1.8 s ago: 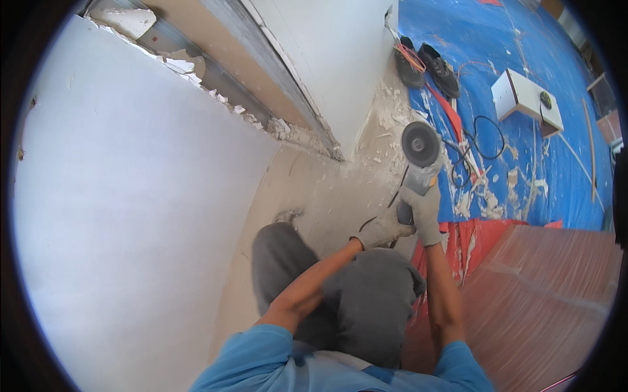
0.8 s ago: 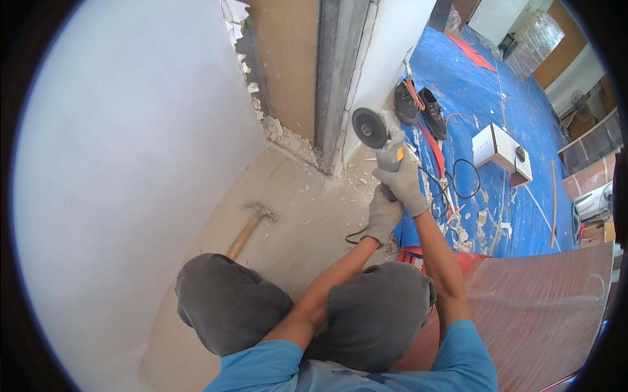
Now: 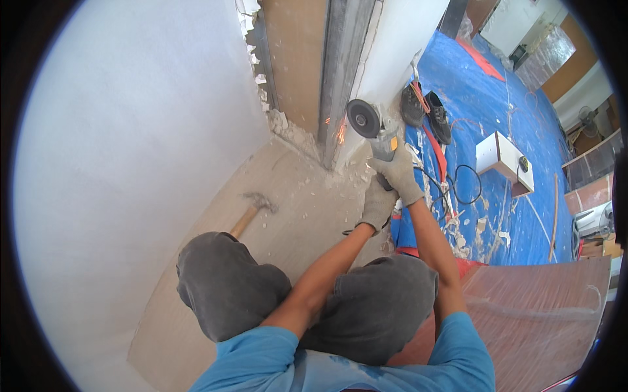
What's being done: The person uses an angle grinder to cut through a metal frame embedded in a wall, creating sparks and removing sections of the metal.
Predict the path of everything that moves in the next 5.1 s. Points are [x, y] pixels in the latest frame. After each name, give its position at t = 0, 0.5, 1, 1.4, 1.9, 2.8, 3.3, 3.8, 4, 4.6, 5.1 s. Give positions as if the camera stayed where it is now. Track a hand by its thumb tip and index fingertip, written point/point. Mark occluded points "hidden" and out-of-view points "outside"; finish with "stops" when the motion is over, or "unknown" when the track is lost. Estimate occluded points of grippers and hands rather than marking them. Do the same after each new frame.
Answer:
gray corded angle grinder: [383, 144] [379, 142] [376, 132] [376, 140] [375, 136] [368, 138] [366, 149] [368, 143] [371, 144] [376, 139] [371, 147]
left hand: [401, 187]/[384, 178] [397, 183]/[380, 171] [398, 176]/[381, 164] [396, 180]/[380, 167] [392, 178]/[376, 162] [381, 178]/[371, 164] [380, 190]/[371, 179] [386, 187]/[378, 174] [392, 186]/[382, 173] [398, 177]/[384, 163] [395, 182]/[382, 170]
right hand: [371, 162]/[384, 136] [370, 157]/[386, 128] [372, 151]/[387, 121] [368, 155]/[385, 128] [368, 154]/[382, 128] [366, 152]/[382, 127] [366, 166]/[383, 139] [366, 158]/[382, 131] [368, 158]/[382, 133] [373, 152]/[390, 121] [366, 161]/[380, 136]

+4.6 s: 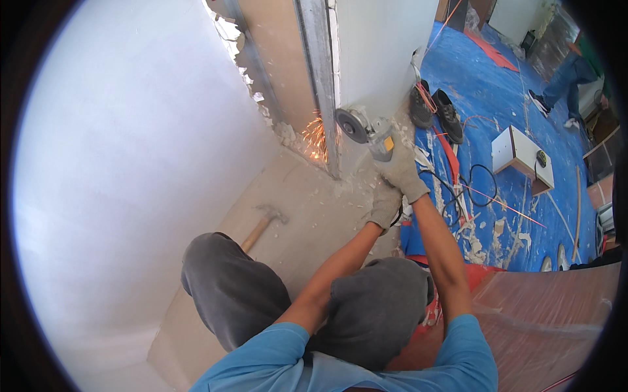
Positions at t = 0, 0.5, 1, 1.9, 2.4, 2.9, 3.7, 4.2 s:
gray corded angle grinder: [379, 145] [375, 153] [378, 156] [378, 162] [376, 160] [377, 153] [376, 159] [376, 162]
left hand: [405, 182]/[391, 169] [403, 187]/[391, 175] [404, 189]/[391, 180] [398, 200]/[384, 189] [392, 190]/[380, 176] [395, 183]/[382, 175] [391, 193]/[378, 183] [393, 195]/[382, 185]
right hand: [373, 158]/[389, 126] [368, 168]/[382, 141] [371, 172]/[381, 148] [369, 178]/[381, 154] [364, 172]/[376, 148] [365, 166]/[379, 140] [364, 171]/[377, 150] [363, 174]/[378, 154]

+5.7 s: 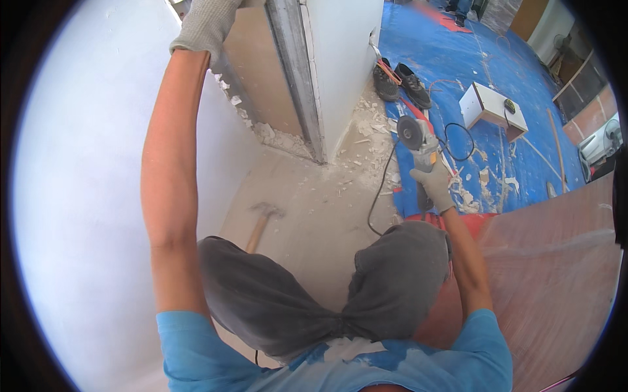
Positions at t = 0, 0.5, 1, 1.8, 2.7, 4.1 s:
gray corded angle grinder: [425, 157] [378, 156] [364, 145] [361, 141] stops
long gray metal frame strip: [297, 61] [285, 55] [291, 71] [290, 83] [289, 78] [289, 78]
right hand: [416, 171]/[427, 153] [372, 173]/[384, 149] [363, 160]/[368, 131] [353, 154]/[361, 133] stops

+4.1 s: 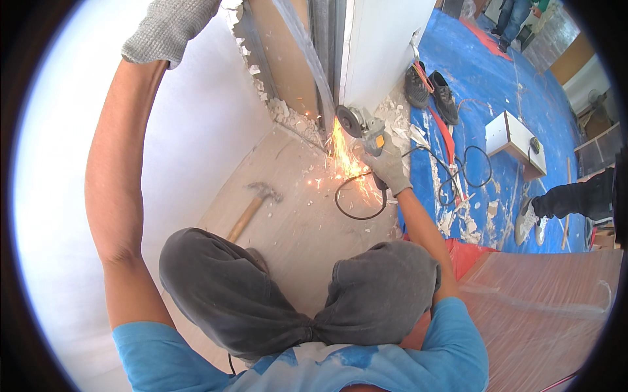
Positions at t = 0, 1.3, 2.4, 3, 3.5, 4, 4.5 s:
gray corded angle grinder: [372, 142] [408, 172] [379, 163] [408, 196] [409, 198] [386, 169] [392, 190]
long gray metal frame strip: [307, 49] [282, 34] [315, 39] [323, 71] [317, 68] [308, 65] [311, 60]
left hand: outside outside outside [322, 12]/outside [322, 32]/[303, 18] [309, 39]/[297, 21] [307, 29]/[294, 11]
right hand: [361, 153]/[377, 133] [394, 183]/[417, 164] [369, 176]/[385, 156] [393, 205]/[409, 190] [396, 208]/[411, 192] [375, 181]/[391, 160] [381, 202]/[398, 180]

